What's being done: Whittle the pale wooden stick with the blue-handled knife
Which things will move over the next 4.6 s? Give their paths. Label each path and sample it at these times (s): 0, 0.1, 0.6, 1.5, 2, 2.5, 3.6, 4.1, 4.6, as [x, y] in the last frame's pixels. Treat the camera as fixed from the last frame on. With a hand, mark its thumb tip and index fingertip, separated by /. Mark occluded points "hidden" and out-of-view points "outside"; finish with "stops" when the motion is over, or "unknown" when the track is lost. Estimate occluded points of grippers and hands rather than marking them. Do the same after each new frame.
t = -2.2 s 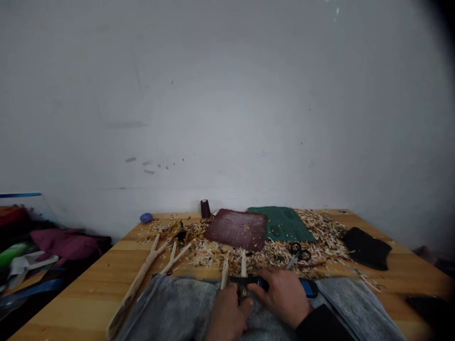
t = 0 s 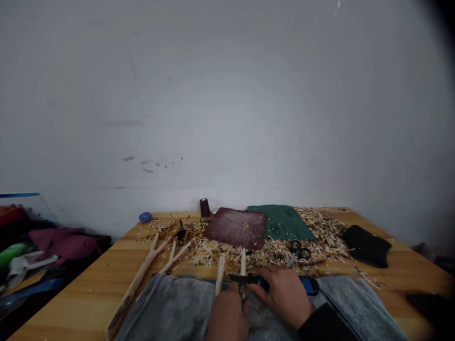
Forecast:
blue-handled knife: [264, 281] [264, 281] [287, 261] [286, 258] [268, 275] [269, 272] [271, 270] [288, 258] [273, 269]
left hand: [243, 303]/[240, 294] [242, 304]/[240, 294] [245, 304]/[240, 294] [254, 295]/[250, 301] [250, 301]/[249, 299] [251, 299]/[250, 300] [253, 290]/[253, 280] [252, 290]/[251, 278] [254, 295]/[256, 284]
right hand: [253, 283]/[260, 281] [253, 283]/[259, 281] [272, 258]/[280, 262] [271, 255]/[277, 254] [253, 275]/[257, 268] [255, 271]/[260, 266] [258, 270]/[262, 262] [272, 253]/[278, 252] [258, 268]/[261, 261]

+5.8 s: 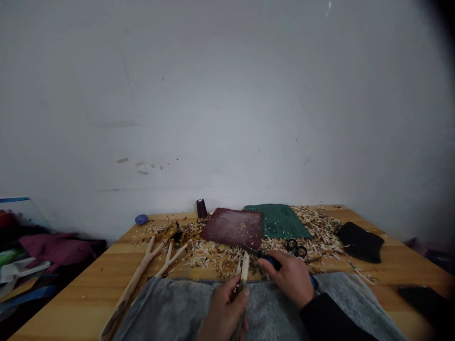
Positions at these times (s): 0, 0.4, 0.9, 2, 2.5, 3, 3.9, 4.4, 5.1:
blue-handled knife: [279, 265] [268, 268] [268, 269] [268, 269] [268, 269] [273, 261] [290, 257] [264, 273] [264, 272]
right hand: [261, 260]/[265, 256] [254, 269]/[257, 259] [257, 268]/[258, 259] [257, 267]/[259, 259] [254, 269]/[257, 260] [263, 259]/[266, 255] [273, 250]/[278, 251] [249, 276]/[254, 270] [252, 275]/[254, 265]

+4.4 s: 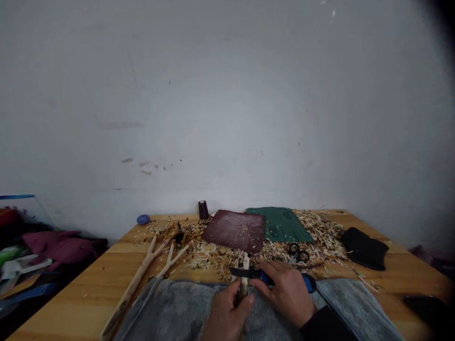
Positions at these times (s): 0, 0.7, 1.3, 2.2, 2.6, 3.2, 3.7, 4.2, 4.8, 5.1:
blue-handled knife: [266, 277] [266, 275] [268, 273] [270, 272] [271, 271] [274, 270] [271, 272] [273, 269] [271, 271] [269, 272]
left hand: [253, 294]/[253, 289] [246, 285]/[248, 285] [244, 284]/[247, 280] [247, 285]/[248, 281] [248, 285]/[249, 279] [251, 289]/[251, 280] [252, 293]/[251, 278] [251, 288]/[253, 280] [249, 285]/[250, 283] [250, 290]/[251, 287]
right hand: [251, 279]/[256, 273] [253, 279]/[256, 268] [256, 273]/[260, 264] [255, 272]/[259, 263] [256, 272]/[260, 264] [260, 268]/[263, 261] [258, 272]/[259, 263] [259, 271]/[262, 261] [258, 272]/[259, 262] [257, 275]/[259, 263]

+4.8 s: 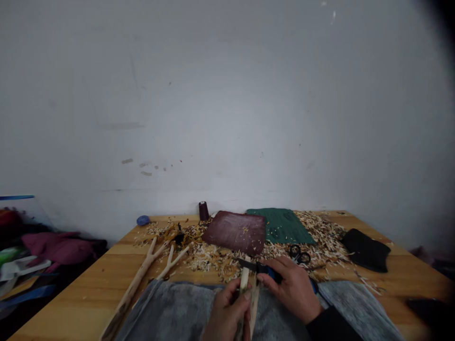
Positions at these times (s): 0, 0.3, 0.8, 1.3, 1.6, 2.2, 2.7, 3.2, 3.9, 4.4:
blue-handled knife: [272, 274] [270, 274] [292, 260] [270, 275] [270, 276] [280, 266] [287, 262] [270, 272] [278, 265] [266, 281]
left hand: [251, 288]/[251, 286] [251, 293]/[252, 290] [247, 294]/[251, 299] [247, 293]/[252, 300] [247, 293]/[252, 301] [247, 292]/[252, 301] [241, 288]/[249, 295] unknown
right hand: [259, 274]/[260, 265] [259, 278]/[260, 265] [276, 259]/[281, 253] [258, 279]/[259, 267] [256, 280]/[258, 269] [268, 267]/[270, 257] [274, 260]/[275, 254] [262, 273]/[260, 266] [267, 267]/[269, 257] [253, 284]/[255, 277]

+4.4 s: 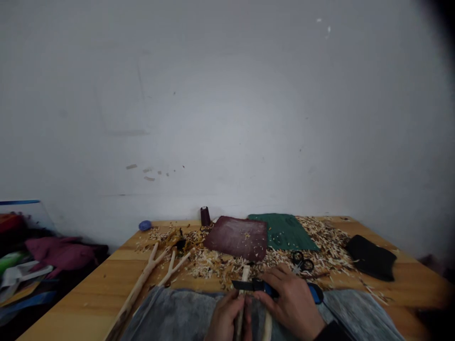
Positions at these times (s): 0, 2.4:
right hand: [255, 291]/[257, 284] [264, 282]/[269, 281]

